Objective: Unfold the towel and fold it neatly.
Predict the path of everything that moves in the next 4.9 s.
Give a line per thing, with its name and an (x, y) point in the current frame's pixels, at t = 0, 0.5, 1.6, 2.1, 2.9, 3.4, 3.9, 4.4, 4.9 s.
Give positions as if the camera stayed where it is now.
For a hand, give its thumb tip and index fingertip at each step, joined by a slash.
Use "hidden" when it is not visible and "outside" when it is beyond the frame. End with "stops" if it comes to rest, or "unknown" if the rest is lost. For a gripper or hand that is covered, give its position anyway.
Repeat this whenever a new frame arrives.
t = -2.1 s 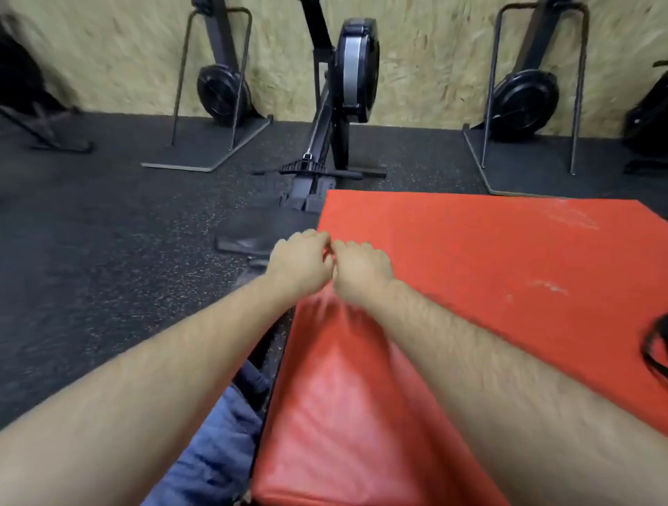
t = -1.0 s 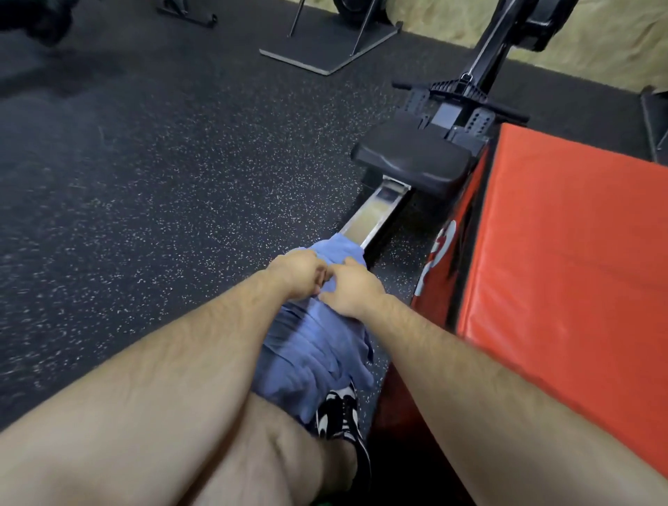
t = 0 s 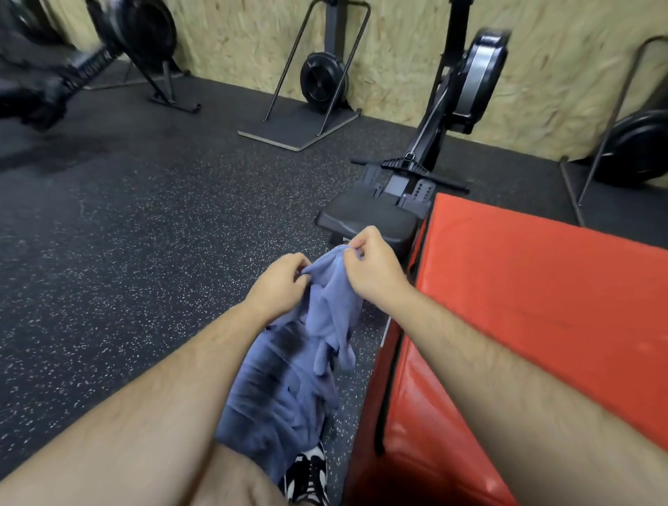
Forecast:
blue microfiber towel: (331, 303) (513, 248) (570, 364) (607, 376) (608, 350) (590, 351) (662, 336) outside outside
left hand: (306, 277)/(309, 276) (512, 179)/(540, 161) (539, 325)/(545, 318) (535, 320)/(538, 318) (529, 274)/(529, 276) (526, 263)/(524, 259) (553, 214)/(563, 213) outside outside
right hand: (354, 250)/(352, 249) (582, 175)/(578, 183) (591, 343)/(611, 351) outside outside (650, 358)/(641, 341) outside outside outside

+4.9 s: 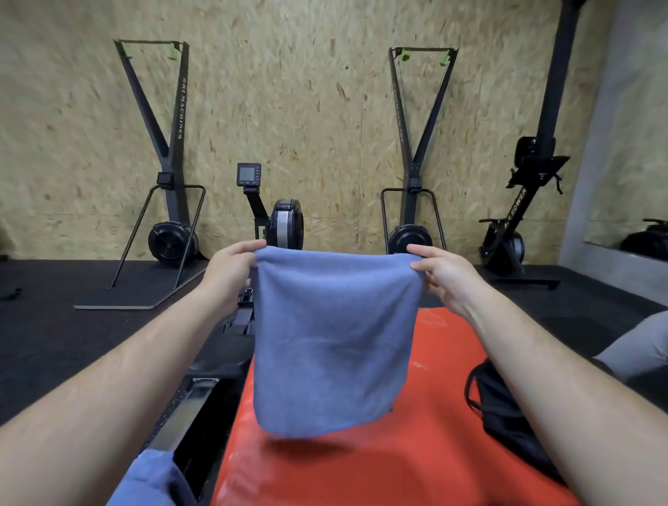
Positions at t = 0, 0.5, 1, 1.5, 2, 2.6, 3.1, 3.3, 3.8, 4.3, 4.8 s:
blue microfiber towel: (332, 336) (337, 348) (336, 365) (334, 309) (334, 384) (335, 388) (337, 437) (336, 437) (332, 476) stops
left hand: (255, 262)/(269, 243) (258, 271)/(262, 251) (269, 268)/(271, 275) (278, 289)/(281, 290) (279, 407)/(272, 418) (329, 416)/(324, 401) (327, 425)/(319, 424) (326, 428)/(322, 407) (309, 422)/(308, 409) (289, 399)/(287, 396) (282, 384)/(281, 386)
right hand: (412, 270)/(406, 249) (421, 292)/(417, 267) (404, 283)/(400, 280) (393, 293)/(391, 293) (392, 419)/(396, 426) (353, 422)/(355, 401) (353, 440)/(364, 436) (351, 434)/(354, 414) (364, 414)/(360, 406) (374, 409)/(376, 398) (378, 388)/(383, 390)

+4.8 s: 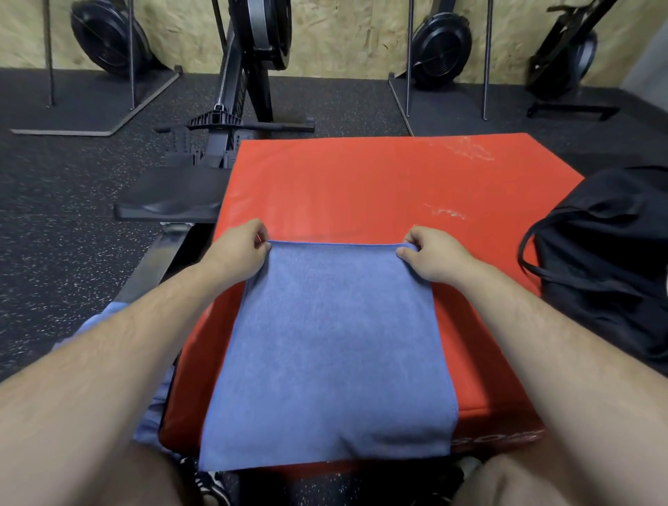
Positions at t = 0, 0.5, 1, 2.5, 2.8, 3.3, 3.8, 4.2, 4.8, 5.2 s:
blue microfiber towel: (334, 349) (334, 348) (336, 345) (345, 263) (343, 278) (354, 321) (351, 291) (350, 281) (352, 283) (345, 283)
left hand: (264, 241)/(263, 242) (262, 242)/(263, 245) (241, 232)/(241, 230) (243, 281)/(239, 288) (241, 314)/(239, 319) (255, 281)/(254, 287) (272, 246)/(273, 252) (280, 234)/(278, 238) (336, 269)/(331, 244) (292, 269)/(286, 242)
right hand: (401, 248)/(408, 250) (401, 245)/(406, 246) (420, 245)/(432, 241) (441, 301)/(439, 299) (447, 326)/(445, 322) (462, 300)/(459, 301) (427, 257)/(426, 257) (422, 247)/(427, 246) (378, 269)/(385, 246) (406, 269)/(416, 248)

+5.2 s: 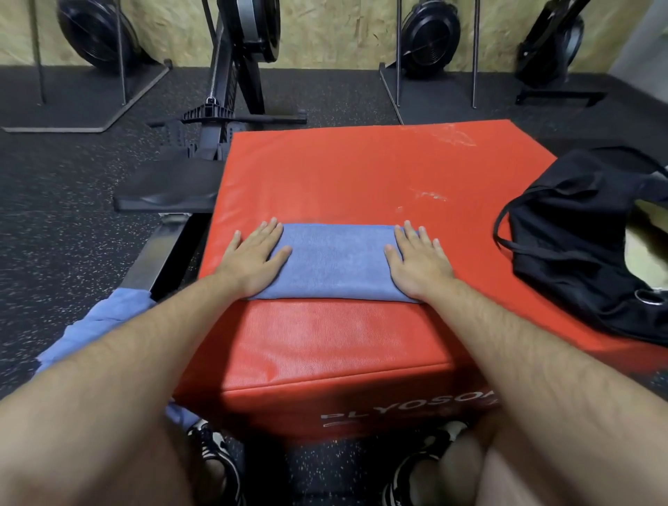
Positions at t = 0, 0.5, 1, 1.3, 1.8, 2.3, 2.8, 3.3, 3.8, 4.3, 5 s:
left hand: (285, 248)/(279, 224) (323, 249)/(326, 243) (313, 277)/(308, 263) (308, 309)/(304, 302) (296, 330)/(295, 309) (284, 306)/(288, 296) (282, 297)/(293, 289) (292, 318)/(290, 296) (290, 290)/(288, 290) (299, 313)/(301, 287) (299, 285)/(311, 282)
right hand: (390, 246)/(399, 227) (325, 253)/(332, 245) (353, 268)/(348, 246) (348, 306)/(346, 301) (372, 318)/(363, 311) (377, 301)/(365, 290) (380, 296)/(363, 296) (377, 307)/(365, 297) (380, 299)/(368, 293) (373, 310)/(363, 291) (385, 282)/(367, 280)

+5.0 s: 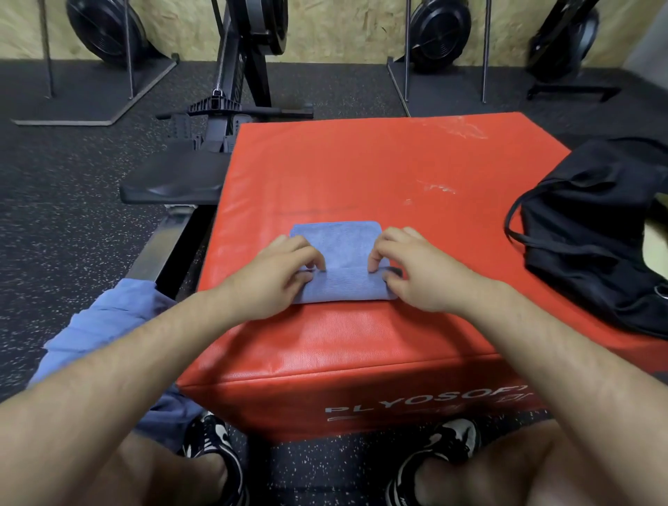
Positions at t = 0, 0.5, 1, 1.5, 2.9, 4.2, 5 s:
blue microfiber towel: (342, 263) (341, 259) (342, 272) (345, 264) (309, 178) (255, 129) (270, 171)
left hand: (304, 276)/(317, 273) (316, 294)/(319, 264) (311, 270)/(323, 258) (325, 286)/(327, 251) (278, 191)/(268, 156) (247, 133)/(246, 130) (264, 186)/(252, 178)
right hand: (393, 273)/(374, 271) (382, 286)/(368, 264) (382, 275)/(359, 259) (375, 281)/(361, 252) (345, 192)/(344, 157) (255, 155)/(259, 139) (258, 175)/(276, 167)

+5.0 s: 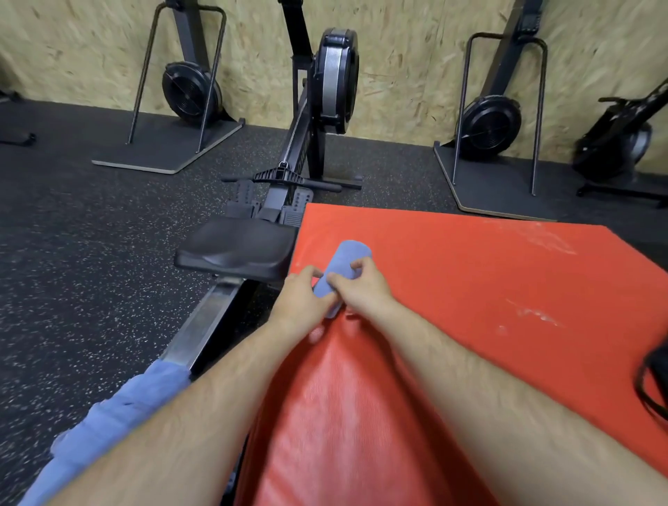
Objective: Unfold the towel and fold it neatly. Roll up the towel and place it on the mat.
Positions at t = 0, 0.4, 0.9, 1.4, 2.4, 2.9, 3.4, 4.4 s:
blue microfiber towel: (342, 269) (331, 232) (332, 248) (324, 252) stops
blue microfiber towel: hidden hidden hidden hidden (120, 484) (130, 469) (137, 383) (541, 421)
left hand: (341, 295)/(327, 280) (319, 277)/(322, 251) (312, 295)/(316, 265) (277, 312)/(281, 289) (91, 475)/(110, 441) (95, 422)/(97, 415) (101, 305)/(121, 280) (510, 256)/(495, 273)
right hand: (333, 277)/(350, 267) (325, 250)/(340, 234) (329, 265)/(341, 254) (286, 301)/(289, 289) (122, 449)/(127, 445) (124, 411)/(131, 409) (149, 288)/(150, 301) outside/(624, 291)

